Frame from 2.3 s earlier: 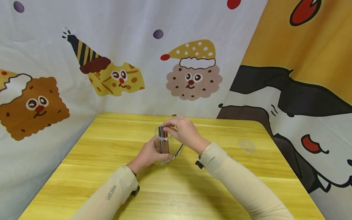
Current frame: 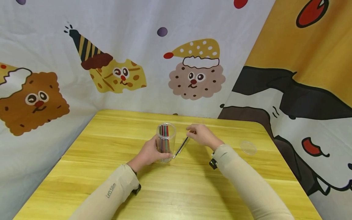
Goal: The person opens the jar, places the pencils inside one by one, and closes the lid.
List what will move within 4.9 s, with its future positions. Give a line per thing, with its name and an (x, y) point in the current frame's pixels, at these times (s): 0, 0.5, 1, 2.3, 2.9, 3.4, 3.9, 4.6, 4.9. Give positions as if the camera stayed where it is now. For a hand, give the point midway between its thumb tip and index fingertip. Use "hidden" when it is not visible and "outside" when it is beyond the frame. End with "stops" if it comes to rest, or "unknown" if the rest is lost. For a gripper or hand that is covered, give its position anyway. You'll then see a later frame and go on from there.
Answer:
yellow pencil: hidden (191, 136) (189, 141) (209, 138) (209, 139) (210, 141) (204, 102) (191, 110) (183, 116)
right hand: (187, 131) (186, 141) (187, 145) (211, 142) (211, 142) (213, 143) (200, 104) (194, 105) (188, 111)

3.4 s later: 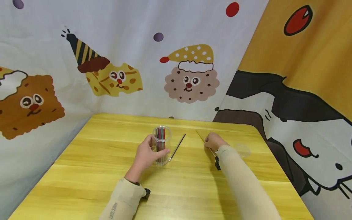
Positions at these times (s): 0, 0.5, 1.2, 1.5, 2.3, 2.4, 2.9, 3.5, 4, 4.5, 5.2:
yellow pencil: (205, 143) (199, 105) (186, 113) (179, 118) (176, 127) (181, 116) (168, 127) (165, 144) stops
right hand: (208, 145) (195, 106) (189, 107) (183, 113) (174, 127) (177, 118) (165, 126) (165, 124) (163, 128) (161, 125) (170, 121)

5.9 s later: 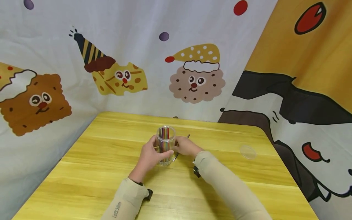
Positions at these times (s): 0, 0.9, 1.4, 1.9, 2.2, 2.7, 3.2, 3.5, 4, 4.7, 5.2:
black pencil: (181, 148) (194, 148) (192, 149) (192, 149) (192, 149) (190, 143) (193, 128) (192, 128) (202, 108) (167, 143) hidden
right hand: (170, 146) (191, 146) (192, 149) (192, 150) (192, 150) (192, 144) (192, 125) (191, 125) (208, 99) (168, 125) (167, 131)

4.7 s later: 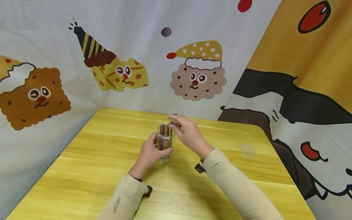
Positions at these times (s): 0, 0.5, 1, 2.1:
right hand: (169, 123) (168, 128) (168, 125) (183, 121)

